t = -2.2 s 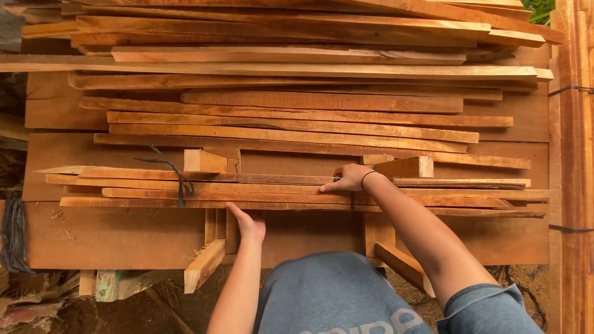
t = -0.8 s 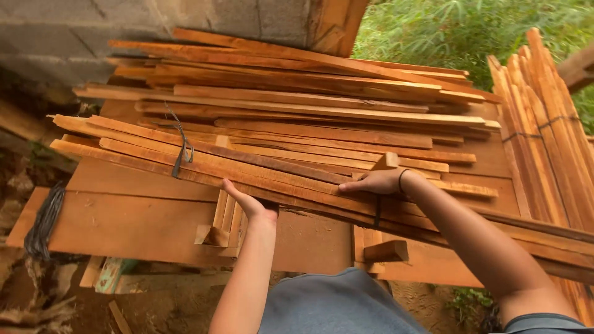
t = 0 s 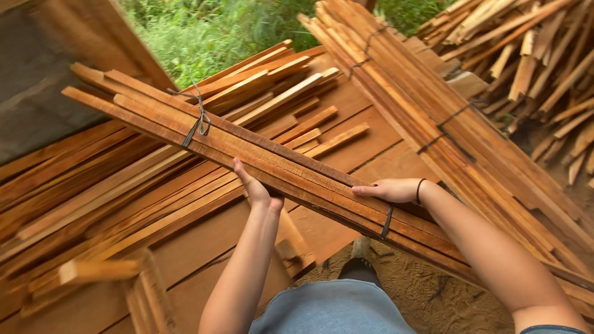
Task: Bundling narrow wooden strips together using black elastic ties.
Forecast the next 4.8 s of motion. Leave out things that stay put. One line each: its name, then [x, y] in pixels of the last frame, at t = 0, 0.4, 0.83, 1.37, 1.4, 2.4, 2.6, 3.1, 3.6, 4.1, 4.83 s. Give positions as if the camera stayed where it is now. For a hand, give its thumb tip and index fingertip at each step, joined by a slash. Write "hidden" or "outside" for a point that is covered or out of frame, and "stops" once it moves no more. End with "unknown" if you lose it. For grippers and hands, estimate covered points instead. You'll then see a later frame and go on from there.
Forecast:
tied bundle of wooden strips: [302, 184] [374, 119] [384, 105] [386, 105] [384, 104] [384, 99] [386, 98] [383, 112] [388, 98] [408, 89] [407, 97]
left hand: [231, 158]/[258, 156] [320, 87]/[328, 103] [340, 61]/[338, 83] [354, 80]/[322, 89] [355, 84]/[323, 90] [357, 82]/[338, 96] [354, 86]/[339, 96] [353, 90]/[341, 97] [344, 88]/[332, 95] [401, 101]/[393, 82] [388, 121]/[377, 103]
right hand: [353, 190]/[366, 206] [409, 148]/[409, 171] [407, 126]/[402, 152] [389, 145]/[407, 115] [390, 146]/[407, 116] [386, 160]/[402, 128] [392, 151]/[400, 123] [424, 211]/[398, 209] [470, 212]/[425, 216] [437, 152]/[462, 146] [438, 163]/[464, 152]

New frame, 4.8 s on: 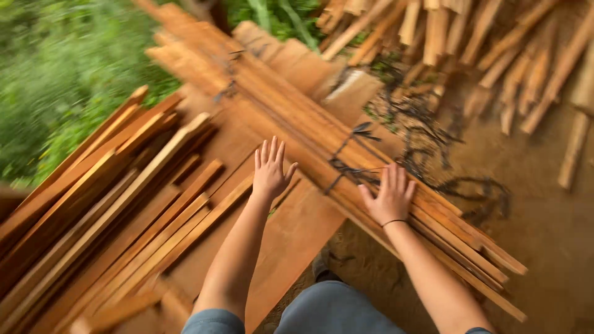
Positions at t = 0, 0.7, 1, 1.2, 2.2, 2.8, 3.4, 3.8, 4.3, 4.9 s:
long brown wooden strip: hidden [83, 205] [83, 205] [83, 205] [83, 205] [71, 225] [55, 241] [55, 241] [55, 241] [123, 283]
long orange wooden strip: hidden hidden hidden hidden hidden hidden [71, 226] [78, 223] [79, 241] [129, 266]
long orange wooden strip: hidden hidden hidden hidden hidden hidden hidden hidden [83, 228] [112, 241]
left hand: [296, 163]/[280, 142] outside outside outside [46, 286]/[46, 283] [39, 248]/[54, 264] [47, 252]/[52, 255] [46, 245]/[62, 251] [46, 262]/[62, 264] [124, 293]/[120, 290]
right hand: [362, 186]/[385, 165] [215, 280]/[206, 256] [173, 308]/[159, 282] [159, 287]/[141, 264] [85, 231]/[94, 212] [61, 209]/[82, 188] [53, 221]/[72, 196] [62, 219]/[84, 193] [65, 230]/[96, 208] [152, 260]/[141, 236]

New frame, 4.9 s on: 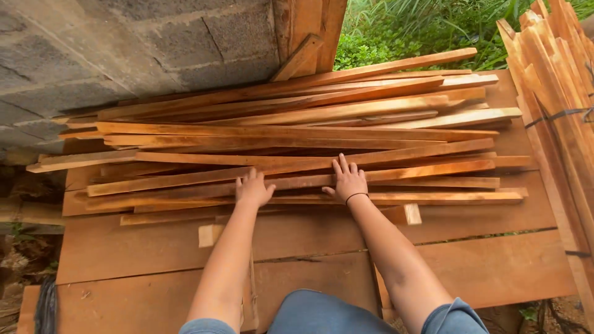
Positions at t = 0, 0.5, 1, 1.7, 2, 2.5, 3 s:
long brown wooden strip: [299, 182] [305, 191] [304, 192] [304, 188] [315, 188] [332, 260] [321, 253]
left hand: [273, 184]/[260, 173] [272, 208]/[266, 197] [274, 205]/[268, 195] [273, 201]/[271, 188] [269, 206]/[272, 191] [279, 253]/[284, 237] [280, 255]/[287, 241]
right hand: [325, 188]/[336, 160] [340, 216]/[350, 200] [340, 206]/[349, 193] [342, 189]/[342, 178] [353, 189]/[354, 177] [381, 256]/[391, 247] [350, 255]/[353, 243]

